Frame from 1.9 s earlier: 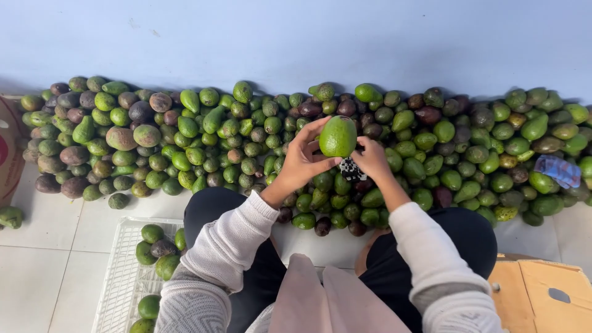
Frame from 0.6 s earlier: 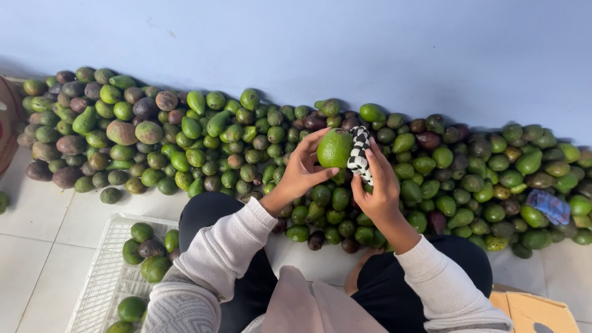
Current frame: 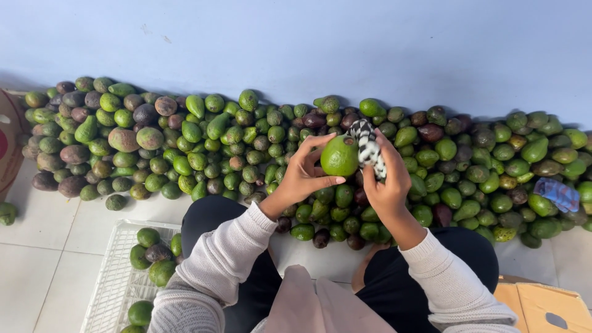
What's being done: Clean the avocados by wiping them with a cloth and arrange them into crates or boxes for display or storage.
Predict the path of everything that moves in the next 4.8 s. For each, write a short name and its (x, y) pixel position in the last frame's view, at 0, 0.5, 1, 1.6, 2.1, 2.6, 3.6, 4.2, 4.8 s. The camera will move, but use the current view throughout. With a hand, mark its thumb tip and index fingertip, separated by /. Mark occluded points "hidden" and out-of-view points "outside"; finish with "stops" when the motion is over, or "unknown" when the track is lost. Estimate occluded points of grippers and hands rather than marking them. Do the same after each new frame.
black and white checkered cloth: (368, 148) (377, 150) (375, 154) (373, 158) (377, 156) (374, 158) (375, 155) (368, 163) (368, 163)
left hand: (343, 179)/(335, 134) (343, 171)/(341, 130) (338, 167)/(334, 130) (336, 168)/(333, 141) (336, 165)/(337, 144) (335, 169)/(328, 139) (332, 164)/(333, 148) (333, 158)/(335, 136) (334, 162)/(337, 136)
right hand: (372, 157)/(379, 139) (380, 160)/(389, 140) (375, 165)/(387, 146) (373, 167)/(387, 146) (378, 164)/(386, 145) (373, 163)/(383, 143) (378, 169)/(382, 151) (369, 179)/(361, 170) (372, 180)/(364, 170)

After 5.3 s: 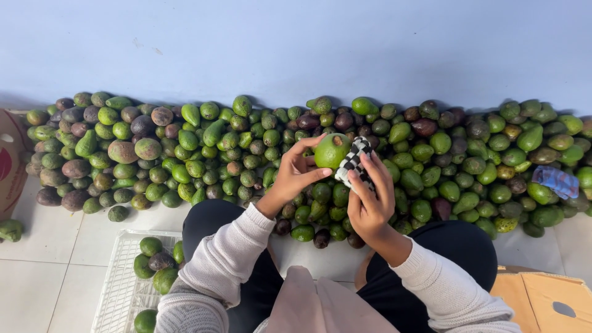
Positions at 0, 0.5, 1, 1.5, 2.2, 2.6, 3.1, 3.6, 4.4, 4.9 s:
black and white checkered cloth: (355, 161) (357, 156) (351, 163) (356, 159) (358, 156) (345, 168) (358, 160) (353, 169) (360, 160) (360, 157)
left hand: (331, 169)/(325, 139) (329, 170)/(318, 147) (319, 157)/(312, 133) (326, 160)/(324, 133) (314, 157)/(325, 148) (331, 164)/(333, 138) (331, 171)/(325, 150) (328, 168)/(332, 142) (319, 163)/(325, 140) (325, 164)/(332, 148)
right hand: (358, 177)/(350, 167) (360, 173)/(353, 162) (353, 177)/(342, 170) (359, 175)/(349, 169) (363, 167)/(363, 154) (346, 181)/(335, 178) (362, 172)/(350, 166) (356, 182)/(343, 179) (364, 171)/(364, 159) (366, 174)/(363, 165)

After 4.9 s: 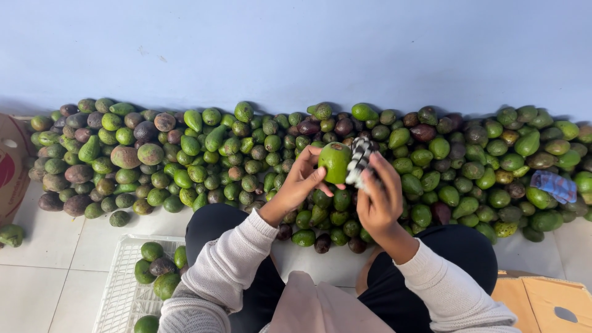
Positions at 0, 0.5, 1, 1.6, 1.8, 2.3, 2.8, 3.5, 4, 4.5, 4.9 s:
left hand: (325, 168)/(332, 153) (331, 175)/(330, 152) (323, 163)/(329, 140) (325, 165)/(333, 147) (336, 176)/(336, 145) (334, 177)/(334, 143) (331, 175)/(332, 143) (335, 178)/(330, 144) (332, 173)/(333, 144) (334, 177)/(337, 143) (318, 162)/(337, 148)
right hand: (366, 178)/(363, 169) (365, 172)/(360, 160) (366, 176)/(361, 165) (369, 181)/(363, 173) (365, 175)/(361, 166) (365, 177)/(359, 168) (364, 178)/(355, 171) (369, 175)/(366, 164) (369, 179)/(361, 171) (369, 178)/(367, 171) (370, 171)/(375, 155)

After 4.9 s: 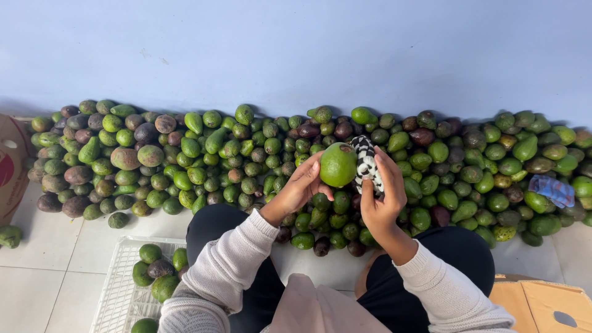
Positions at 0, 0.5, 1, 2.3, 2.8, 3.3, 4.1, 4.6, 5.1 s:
black and white checkered cloth: (367, 164) (364, 167) (366, 164) (358, 172) (355, 172) (353, 173) (364, 161) stops
left hand: (318, 163)/(337, 149) (329, 175)/(326, 148) (330, 175)/(331, 146) (340, 186)/(335, 146) (331, 174)/(327, 139) (331, 171)/(328, 142) (329, 172)/(328, 149) (334, 180)/(328, 153) (332, 178)/(328, 156)
right hand: (370, 172)/(375, 156) (367, 182)/(364, 175) (371, 178)/(371, 168) (363, 185)/(351, 181) (357, 186)/(349, 180) (356, 186)/(346, 180) (369, 172)/(371, 156) (372, 168)/(375, 153) (368, 172)/(371, 157)

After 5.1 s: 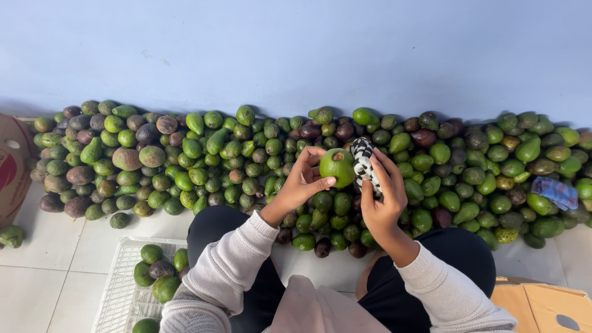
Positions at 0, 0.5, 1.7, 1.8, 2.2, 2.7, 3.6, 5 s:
large glossy green avocado: (338, 167) (338, 175) (336, 158) (328, 163) (337, 166) (340, 177) (326, 161) (320, 163)
black and white checkered cloth: (365, 163) (363, 162) (361, 163) (354, 168) (363, 162) (364, 159) hidden (348, 200)
left hand: (333, 178)/(329, 156) (340, 195)/(332, 155) (328, 169)/(328, 139) (337, 180)/(331, 138) (332, 173)/(329, 139) (342, 191)/(346, 160) (327, 166)/(321, 144) (326, 170)/(314, 144)
right hand: (369, 173)/(372, 158) (368, 173)/(369, 158) (365, 178)/(359, 169) (358, 181)/(349, 175) (368, 177)/(362, 168) (369, 169)/(371, 154) (353, 192)/(341, 179) (314, 180)/(322, 144)

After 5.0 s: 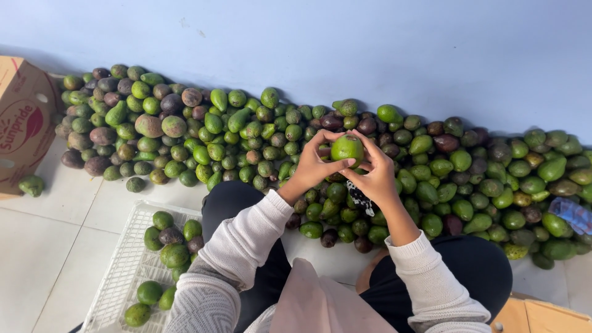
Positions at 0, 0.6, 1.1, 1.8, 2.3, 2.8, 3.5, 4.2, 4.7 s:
large glossy green avocado: (347, 152) (207, 141) (178, 254) stops
small speckled green avocado: (325, 147) (325, 147) (325, 147) (325, 147) (325, 147) (325, 147) (325, 147) (337, 124) (376, 144)
left hand: (353, 159)/(344, 132) (224, 146)/(188, 136) (168, 277)/(181, 266) (175, 188)/(175, 182) (311, 115)/(315, 111) (321, 170)/(317, 160) (330, 168)/(324, 145) (339, 136)/(338, 113) (374, 162)/(374, 124)
right hand: (340, 167)/(354, 132) (372, 176)/(384, 151) (368, 172)/(375, 154) (378, 173)/(381, 157) (398, 172)/(398, 159) (404, 170)/(402, 158) (410, 175)/(409, 163) (403, 175)/(401, 163) (391, 175)/(400, 155)

